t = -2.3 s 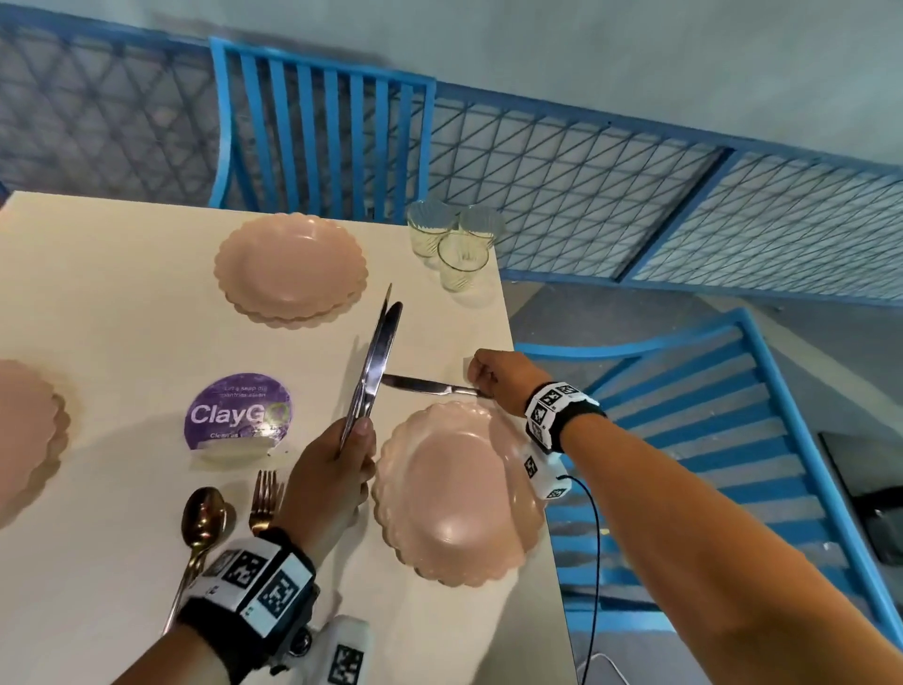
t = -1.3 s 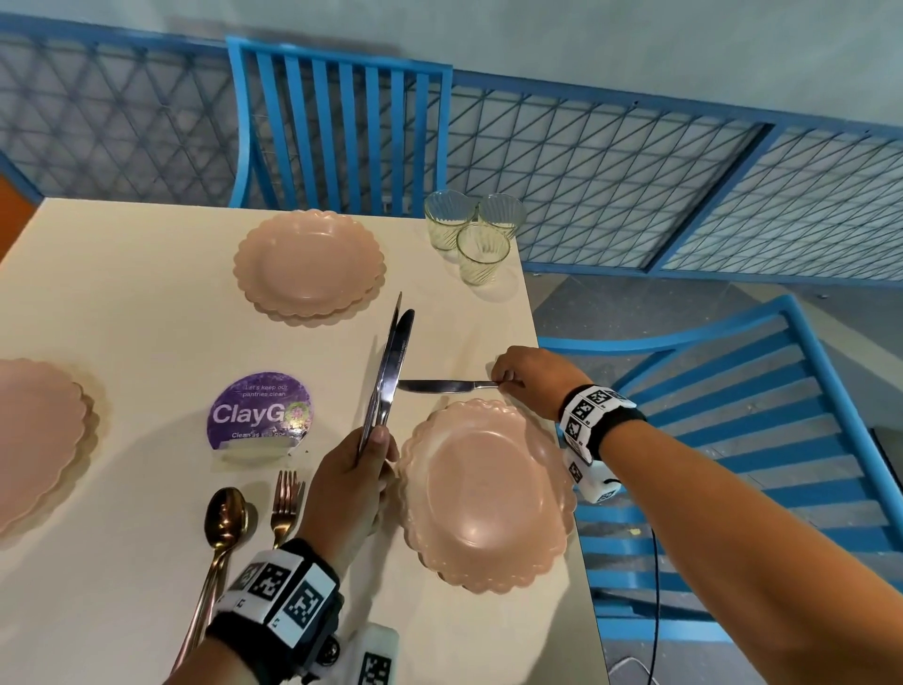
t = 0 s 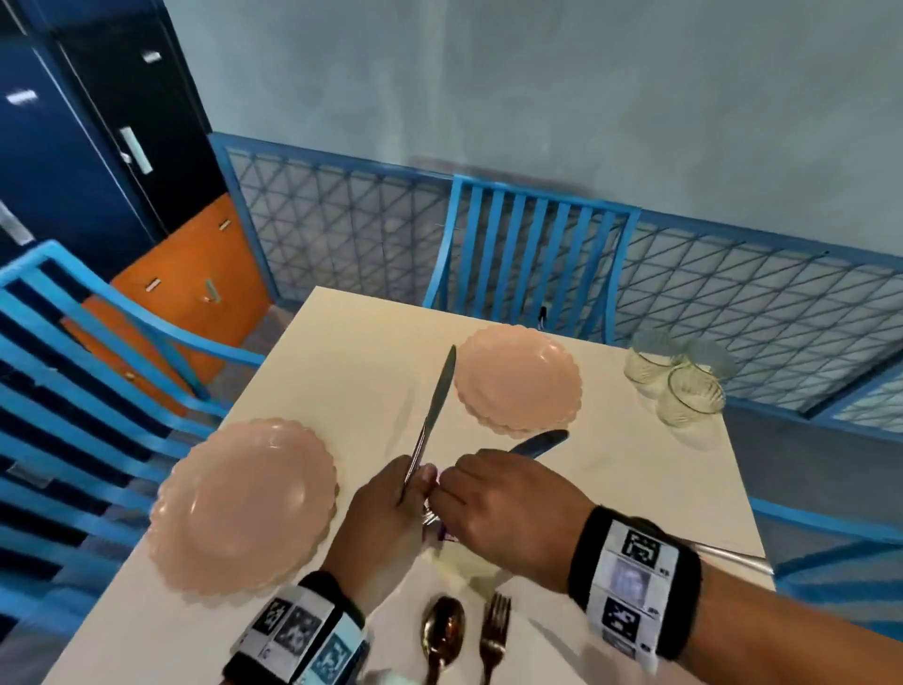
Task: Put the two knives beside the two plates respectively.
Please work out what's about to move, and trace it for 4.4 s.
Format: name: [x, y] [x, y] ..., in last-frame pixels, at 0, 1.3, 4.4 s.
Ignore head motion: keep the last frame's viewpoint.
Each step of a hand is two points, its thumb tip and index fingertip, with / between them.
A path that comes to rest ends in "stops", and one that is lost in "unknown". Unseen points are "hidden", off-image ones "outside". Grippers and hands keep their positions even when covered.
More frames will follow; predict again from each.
silver table knife: [533, 446] hidden [436, 359]
silver table knife: [430, 417] [383, 319] hidden
left hand: [426, 464]/[427, 499] [369, 356]/[392, 373] unknown
right hand: [462, 504]/[459, 508] [432, 333]/[431, 331] unknown

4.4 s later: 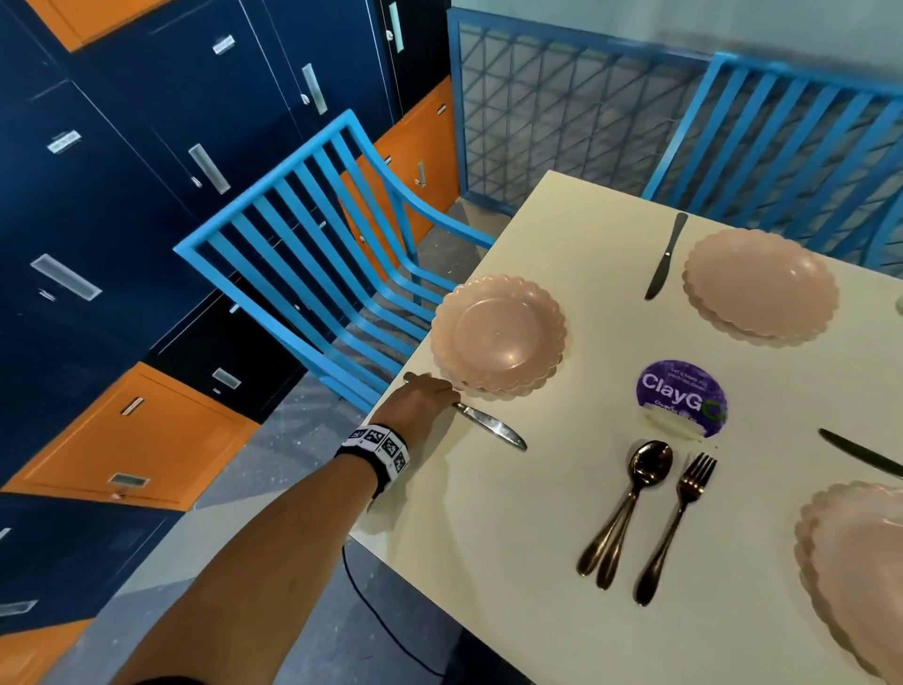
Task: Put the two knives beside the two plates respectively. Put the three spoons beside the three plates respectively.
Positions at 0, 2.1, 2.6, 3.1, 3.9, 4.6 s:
gold spoon: [631, 497] [631, 497] [631, 497] [718, 506] outside [874, 426]
gold spoon: [628, 499] [628, 499] [628, 499] [692, 493] [848, 480] [839, 385]
gold spoon: [626, 499] [626, 499] [626, 499] [691, 493] [848, 480] [839, 385]

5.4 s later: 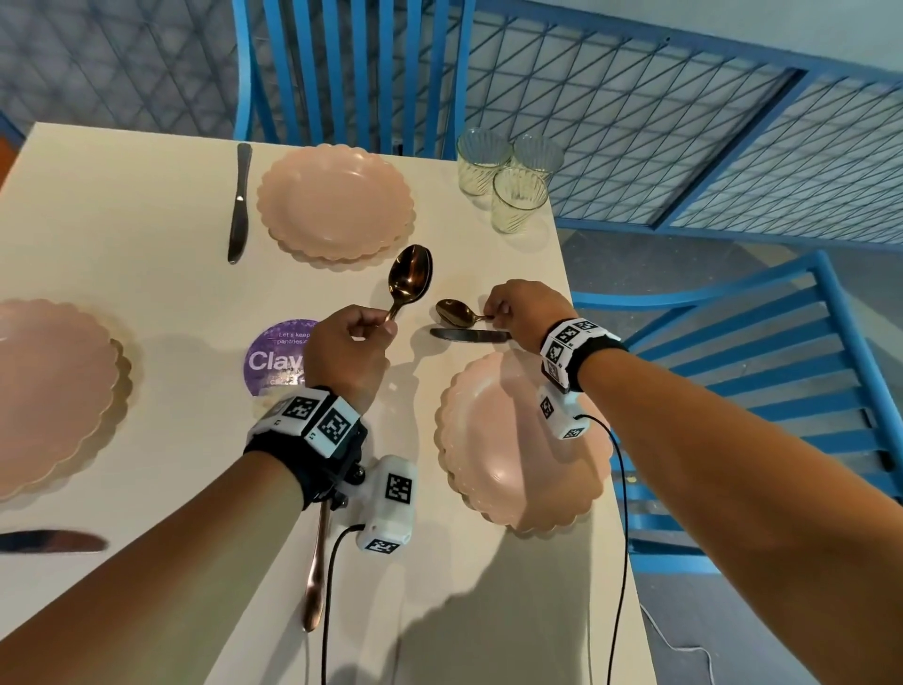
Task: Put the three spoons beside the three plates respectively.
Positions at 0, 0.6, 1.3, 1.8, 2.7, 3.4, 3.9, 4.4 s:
gold spoon: [398, 302] [398, 323] [208, 281] [203, 196] [229, 202] [214, 193] stops
gold spoon: [397, 302] [363, 296] [57, 202] [101, 165] [98, 183] [107, 181] [38, 206] hidden
left hand: [389, 320]/[392, 321] [350, 312]/[355, 315] [62, 237]/[65, 236] [100, 184]/[109, 184] [97, 199]/[103, 200] [103, 199]/[111, 202] [25, 229]/[32, 227] unknown
right hand: [499, 319]/[488, 314] [547, 272]/[535, 264] [233, 291]/[232, 299] [189, 173]/[209, 175] [222, 173]/[235, 154] [218, 160]/[216, 160] [250, 140]/[255, 146] unknown

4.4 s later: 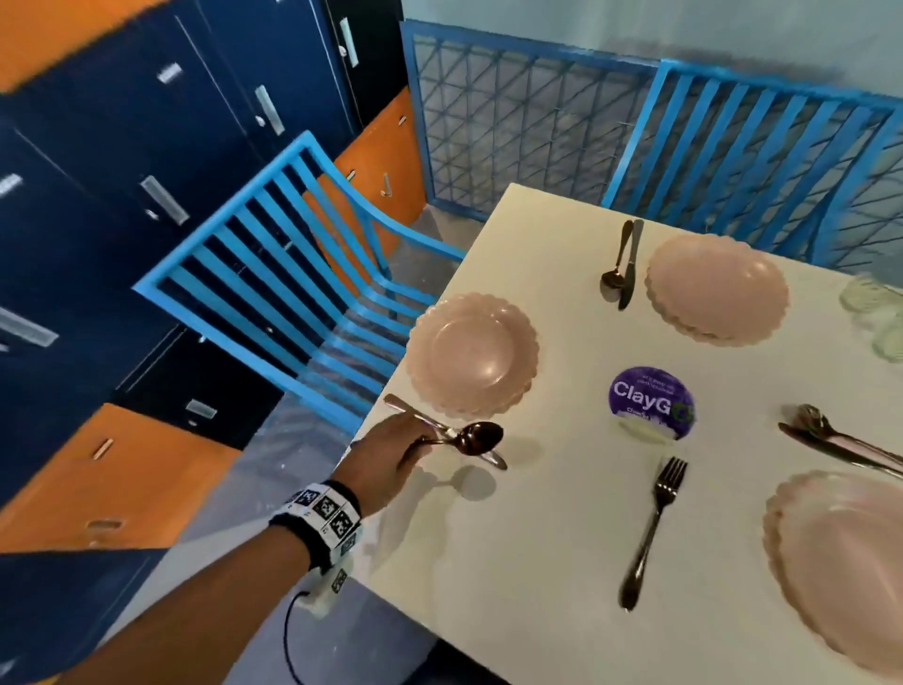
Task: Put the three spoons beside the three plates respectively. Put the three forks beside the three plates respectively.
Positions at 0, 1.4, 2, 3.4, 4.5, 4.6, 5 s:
gold fork: [653, 525] [653, 525] [653, 525] hidden [815, 663] [824, 683] outside
gold fork: [653, 525] [653, 525] [653, 525] hidden [728, 540] [733, 553] [724, 574]
gold fork: [653, 525] [653, 525] [653, 525] hidden [728, 540] [733, 553] [724, 574]

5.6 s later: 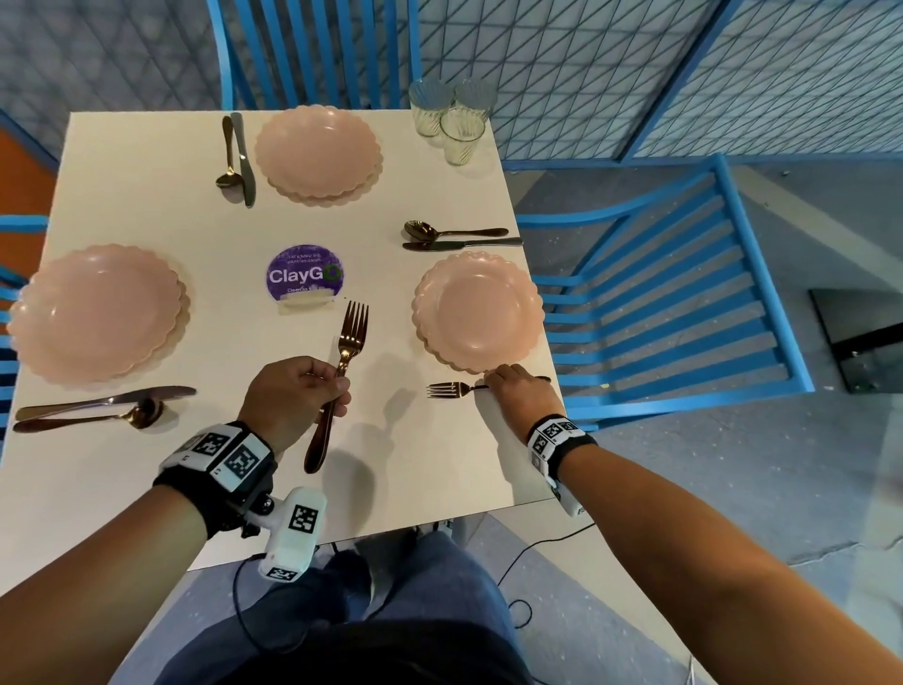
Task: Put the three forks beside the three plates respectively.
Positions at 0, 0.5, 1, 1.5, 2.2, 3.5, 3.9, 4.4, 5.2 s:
gold fork: [340, 373] [340, 361] [375, 343] [364, 251] [391, 150] [384, 157] stops
gold fork: [340, 373] [343, 363] [327, 318] [263, 207] [312, 149] [166, 200] [155, 236] [166, 246] [170, 247]
left hand: [343, 383]/[339, 384] [334, 375]/[333, 376] [296, 327]/[294, 334] [231, 205]/[232, 209] [293, 149]/[296, 145] [119, 191]/[130, 189] [105, 231]/[109, 227] [119, 236]/[120, 237] [132, 240]/[126, 240]
right hand: [511, 402]/[497, 392] [462, 391]/[461, 392] [321, 387]/[306, 385] [368, 250]/[353, 253] [385, 142]/[387, 139] [221, 139]/[235, 226] [240, 113]/[223, 187] unknown

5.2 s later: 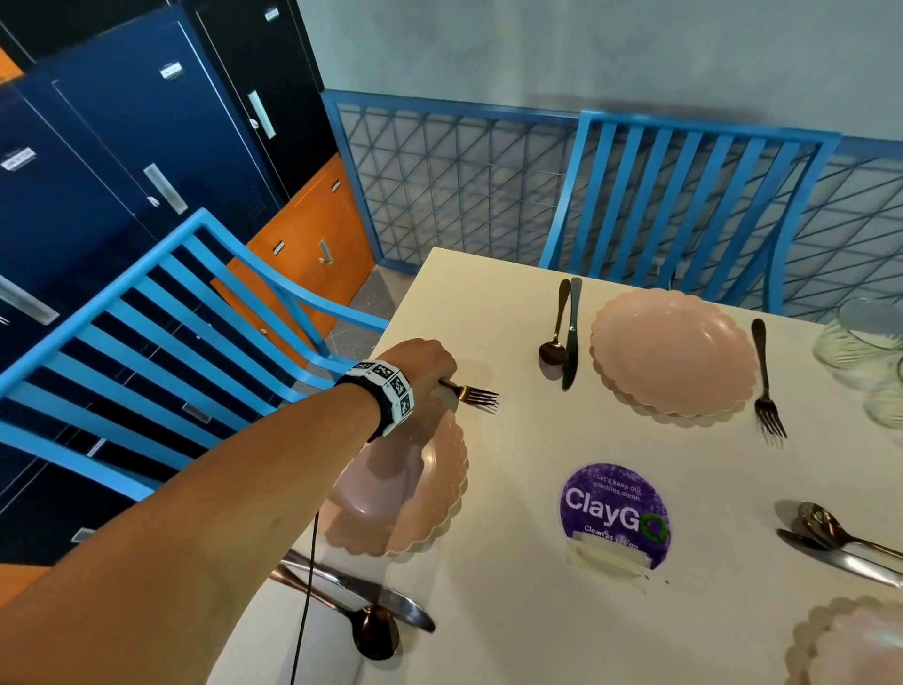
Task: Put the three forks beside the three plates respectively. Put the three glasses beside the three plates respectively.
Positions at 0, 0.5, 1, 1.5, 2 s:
gold fork: [459, 391] [440, 393] stops
left hand: [439, 388]/[433, 385] [430, 368]/[455, 346] [838, 379]/[821, 334] [876, 376]/[826, 317] [891, 368]/[857, 317]

